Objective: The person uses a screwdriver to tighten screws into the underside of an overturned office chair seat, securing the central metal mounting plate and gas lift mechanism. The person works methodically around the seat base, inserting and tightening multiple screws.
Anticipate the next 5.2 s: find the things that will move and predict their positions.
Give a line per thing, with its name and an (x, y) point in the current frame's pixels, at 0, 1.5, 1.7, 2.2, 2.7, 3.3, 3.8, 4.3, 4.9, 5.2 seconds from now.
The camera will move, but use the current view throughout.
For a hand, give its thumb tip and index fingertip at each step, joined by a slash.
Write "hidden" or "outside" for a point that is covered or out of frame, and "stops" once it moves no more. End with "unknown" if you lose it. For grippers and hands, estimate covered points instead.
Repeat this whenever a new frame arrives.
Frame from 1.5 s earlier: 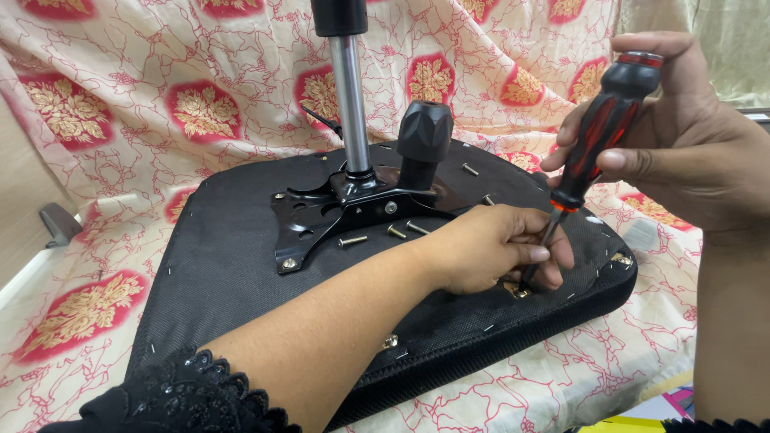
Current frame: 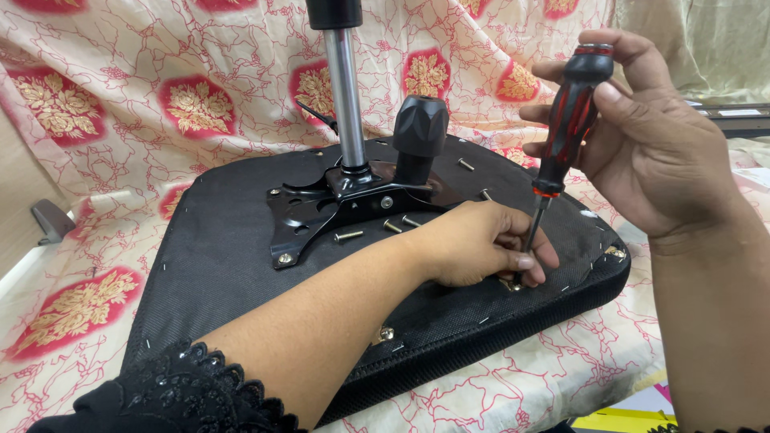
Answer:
red and black screwdriver: (553, 172) (522, 198) (516, 200) stops
silver screw: (486, 195) (486, 195) (486, 195) (486, 195) (486, 195) (481, 183) (476, 174) (448, 122) hidden hidden
left hand: (531, 264)/(547, 264) (473, 219)/(468, 214) (470, 226)/(467, 221) (472, 236)/(467, 225) (475, 239)/(470, 228) (475, 239)/(472, 227) (476, 241)/(475, 227) (469, 240)/(467, 230) (473, 237)/(474, 229) (473, 238)/(474, 229)
right hand: (607, 92)/(599, 45) (491, 190)/(478, 169) (489, 190)/(479, 172) (486, 188)/(477, 172) (486, 189)/(478, 176) (472, 208)/(481, 190) (474, 174)/(473, 176) (445, 110)/(451, 109) (441, 130)/(449, 128) (442, 136)/(448, 131)

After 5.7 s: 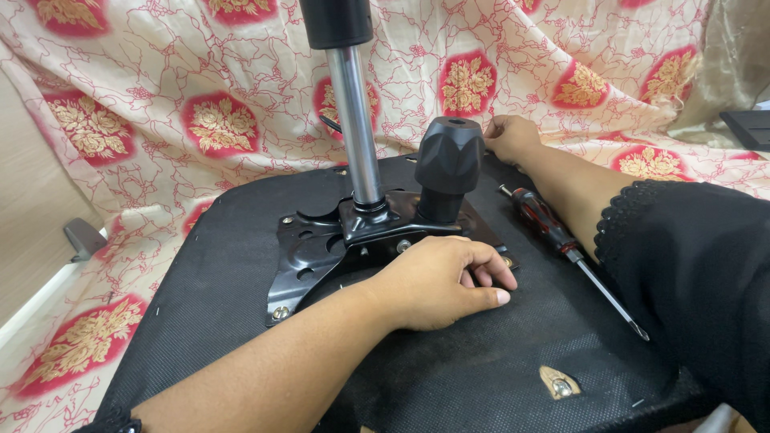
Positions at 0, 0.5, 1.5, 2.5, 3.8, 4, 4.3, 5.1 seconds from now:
red and black screwdriver: (564, 245) (564, 245) (564, 245) (564, 245) (564, 245) (564, 245) (564, 245) (520, 24)
right hand: (483, 144)/(488, 142) (474, 144)/(481, 140) (481, 143)/(478, 139) (479, 143)/(486, 140) (488, 115)/(496, 121) (490, 145)/(515, 154) (511, 228)/(491, 189) outside

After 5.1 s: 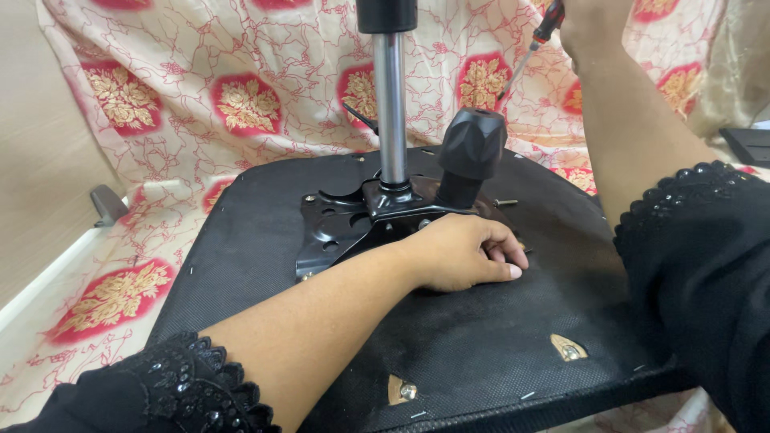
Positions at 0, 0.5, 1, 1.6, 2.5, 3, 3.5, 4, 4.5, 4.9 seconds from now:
red and black screwdriver: (544, 30) (522, 69) (516, 75) stops
right hand: outside (524, 47)/(544, 17) (519, 49)/(537, 23) (515, 49)/(528, 26) (514, 46)/(527, 20) (515, 46)/(527, 34) (505, 50)/(511, 52) (501, 50)/(519, 41) (516, 37)/(522, 32) (519, 55)/(526, 47)

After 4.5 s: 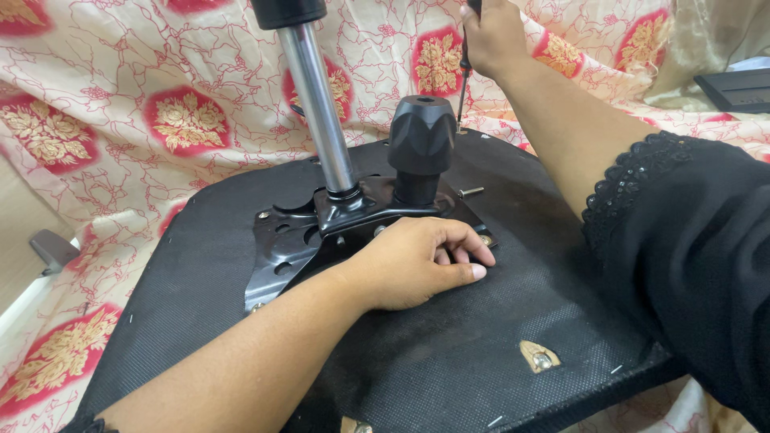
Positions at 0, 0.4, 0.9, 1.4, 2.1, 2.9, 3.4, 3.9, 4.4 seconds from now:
right hand: (466, 7)/(472, 0) (474, 25)/(480, 16) (471, 20)/(484, 6) (471, 26)/(483, 7) (476, 30)/outside (481, 16)/outside (469, 14)/(476, 1) (476, 16)/outside (473, 11)/outside

